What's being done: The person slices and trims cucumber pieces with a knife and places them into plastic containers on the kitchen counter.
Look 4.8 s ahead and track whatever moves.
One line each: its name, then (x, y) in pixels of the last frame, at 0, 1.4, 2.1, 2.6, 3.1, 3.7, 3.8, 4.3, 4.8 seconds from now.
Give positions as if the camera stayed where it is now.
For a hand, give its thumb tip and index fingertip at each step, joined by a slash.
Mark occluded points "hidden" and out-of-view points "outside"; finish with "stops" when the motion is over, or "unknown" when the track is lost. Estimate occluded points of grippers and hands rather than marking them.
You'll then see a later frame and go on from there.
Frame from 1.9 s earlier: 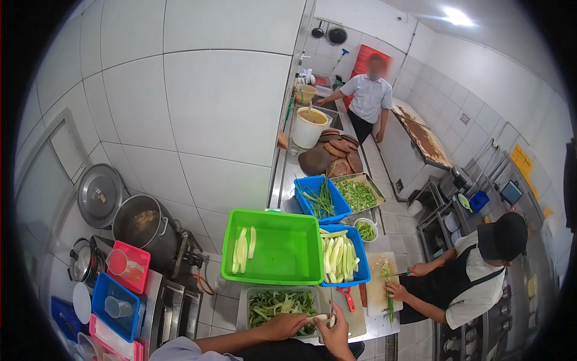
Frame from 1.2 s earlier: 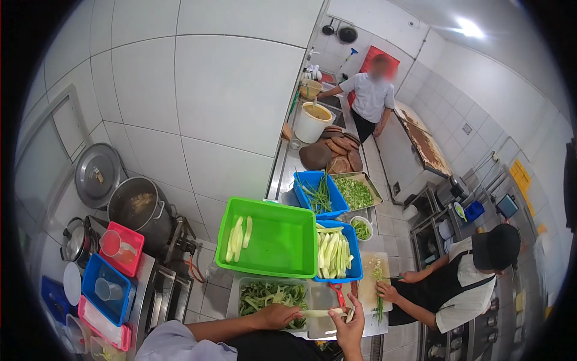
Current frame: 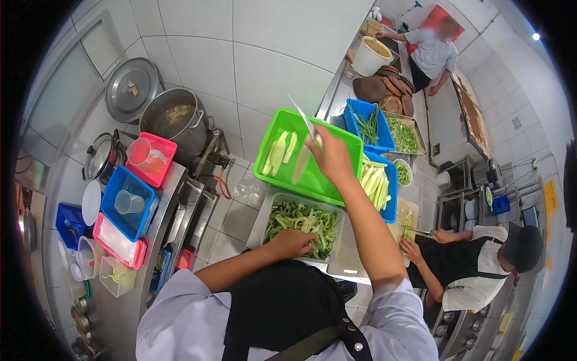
white-handled knife: (306, 122) (347, 238) (374, 265) (382, 282) (394, 270) (386, 242) (386, 245) (380, 248) (379, 255)
pale cucumber strip: (302, 162) (324, 163) (324, 163) hidden hidden hidden hidden hidden hidden
long peeled cucumber wedge: hidden hidden hidden (372, 170) (380, 199) (360, 250) (361, 254) (356, 262) (358, 263)
left hand: (310, 250)/(311, 244) (334, 235)/(329, 244) (386, 196)/(380, 190) (376, 173)/(366, 168) (393, 193)/(394, 186) (374, 237)/(377, 233) (375, 240)/(378, 237) (372, 247)/(373, 247) (373, 248)/(375, 248)
right hand: (307, 142)/(313, 129) (344, 251)/(353, 234) (369, 276)/(381, 263) (376, 291)/(387, 281) (389, 275)/(398, 262) (391, 258)/(394, 240) (390, 258)/(392, 241) (386, 262)/(385, 246) (383, 267)/(384, 253)

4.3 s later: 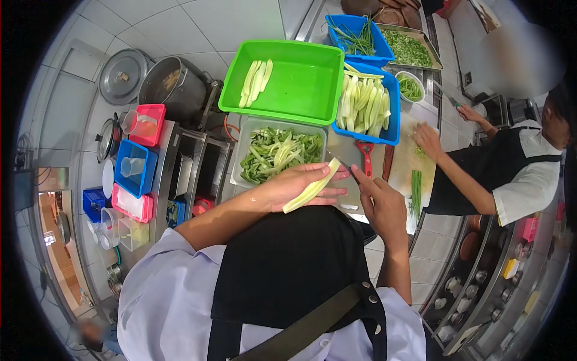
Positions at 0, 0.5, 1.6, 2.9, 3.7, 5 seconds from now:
white-handled knife: (349, 170) (352, 181) (344, 192) (340, 194) (342, 186) (338, 192)
long peeled cucumber wedge: (313, 188) (320, 190) (314, 189) (319, 171) (327, 165) (326, 165)
left hand: (329, 166)/(343, 169) (338, 170)/(349, 171) (332, 164)/(344, 164) (325, 168)/(337, 157) (329, 164)/(344, 151) (332, 158)/(345, 153)
right hand: (363, 192)/(355, 167) (361, 200)/(358, 177) (352, 206)/(348, 185) (346, 209)/(343, 187) (348, 204)/(348, 183) (345, 207)/(342, 184)

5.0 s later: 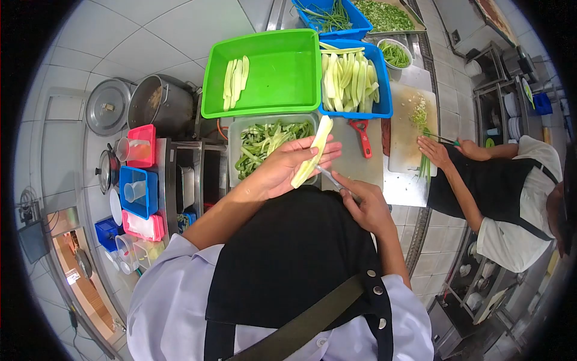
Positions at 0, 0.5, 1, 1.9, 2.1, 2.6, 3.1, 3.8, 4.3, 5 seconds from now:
white-handled knife: (333, 180) (321, 186) (300, 190) (324, 162) (324, 162) (324, 162) (321, 164) (331, 190) (329, 226) (353, 236)
long peeled cucumber wedge: (314, 154) (311, 140) (270, 127) (265, 155) (273, 153) (281, 153) (271, 130) (256, 135) (239, 78) (235, 79)
left hand: (317, 146)/(333, 137) (316, 134)/(330, 127) (272, 118)/(282, 111) (271, 150)/(280, 142) (276, 145)/(287, 144) (286, 150)/(296, 145) (269, 135)/(269, 132) (256, 142)/(269, 132) (235, 81)/(237, 89) (352, 83)/(345, 69)
right hand: (344, 194)/(335, 171) (333, 197)/(323, 176) (303, 204)/(305, 185) (402, 264)/(426, 291) (388, 248)/(416, 252) (415, 250)/(423, 263) (326, 180)/(336, 173) (328, 209)/(335, 201) (319, 237)/(322, 233) (343, 246)/(341, 247)

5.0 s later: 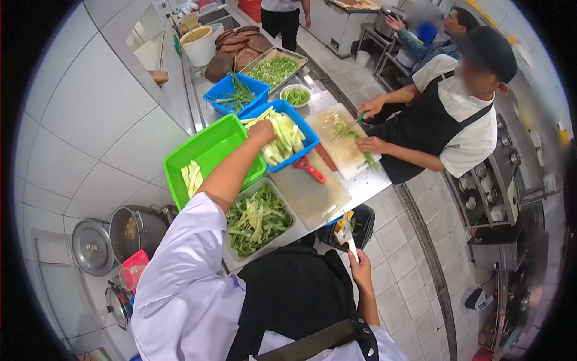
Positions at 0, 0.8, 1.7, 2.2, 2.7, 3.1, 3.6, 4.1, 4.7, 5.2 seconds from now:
white-handled knife: (350, 238) (344, 204) (305, 173) (320, 176) (334, 189) (337, 190) (355, 213) (364, 268) (355, 270) (347, 264)
green-edged cucumber wedge: hidden (275, 143) (285, 196) (301, 199) (309, 197) (308, 199) (323, 216) (332, 252) (337, 257) (329, 253)
left hand: (278, 137)/(268, 130) (281, 159)/(283, 144) (283, 185)/(289, 173) (303, 188)/(310, 177) (310, 187)/(316, 178) (312, 189)/(314, 179) (330, 208)/(336, 201) (343, 251)/(349, 250) (347, 254)/(355, 249) (339, 249)/(351, 243)
right hand: (349, 252)/(348, 255) (350, 219)/(347, 211) (331, 184)/(312, 168) (344, 190)/(327, 172) (347, 201)/(333, 183) (352, 212)/(339, 189) (364, 243)/(359, 217) (360, 291)/(365, 269) (351, 286)/(360, 263) (346, 279)/(354, 258)

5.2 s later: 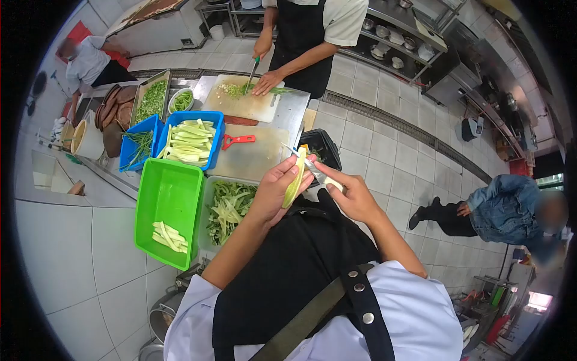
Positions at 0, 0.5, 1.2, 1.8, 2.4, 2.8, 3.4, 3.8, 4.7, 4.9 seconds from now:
white-handled knife: (316, 171) (314, 175) (303, 178) (299, 193) (296, 184) (288, 189) (278, 196) (249, 204) (202, 182) (192, 183)
green-edged cucumber wedge: (296, 178) (295, 179) (286, 180) (278, 175) (279, 175) (274, 170) (262, 162) (221, 169) (204, 216) (214, 208)
left hand: (297, 166)/(306, 154) (298, 165)/(304, 154) (288, 168)/(297, 159) (280, 163)/(285, 151) (264, 160)/(283, 156) (244, 157)/(274, 151) (223, 156)/(261, 142) (186, 180)/(209, 159) (197, 216)/(212, 209) (215, 208)/(223, 202)
right hand: (331, 185)/(319, 163) (326, 189)/(315, 166) (322, 193)/(306, 173) (315, 201)/(295, 183) (311, 196)/(297, 178) (303, 201)/(289, 182) (291, 204)/(276, 186) (265, 214)/(246, 199) (215, 196)/(204, 179) (207, 198)/(195, 179)

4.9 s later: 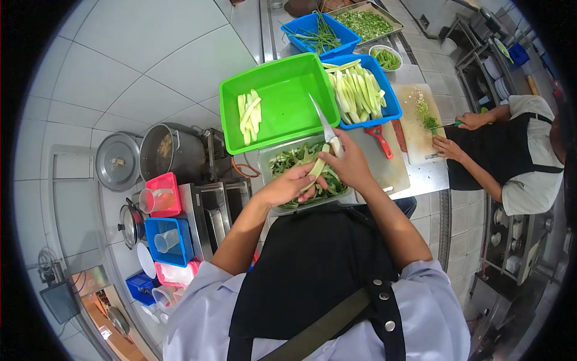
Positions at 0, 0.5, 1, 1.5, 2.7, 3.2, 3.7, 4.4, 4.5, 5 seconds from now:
white-handled knife: (327, 129) (341, 142) (394, 178) (412, 171) (313, 127) (367, 145) (361, 148) (353, 155) (351, 157) (353, 165)
thin flexible cucumber slice: hidden hidden hidden (332, 69) (302, 184) (342, 183) (355, 188) (342, 190) stops
left hand: (319, 175)/(327, 177) (245, 131)/(239, 124) (348, 84)/(336, 78) (342, 78)/(339, 78) (302, 185)/(312, 164) (344, 183)/(348, 154) (355, 165)/(364, 155) (346, 165)/(354, 158) (344, 166)/(352, 159) (341, 163)/(349, 154)
right hand: (322, 154)/(332, 129) (345, 163)/(345, 145) (391, 192)/(391, 181) (408, 184)/(406, 177) (329, 145)/(314, 130) (381, 149)/(363, 130) (386, 157)/(368, 139) (377, 164)/(360, 149) (376, 166)/(359, 150) (375, 171)/(360, 158)

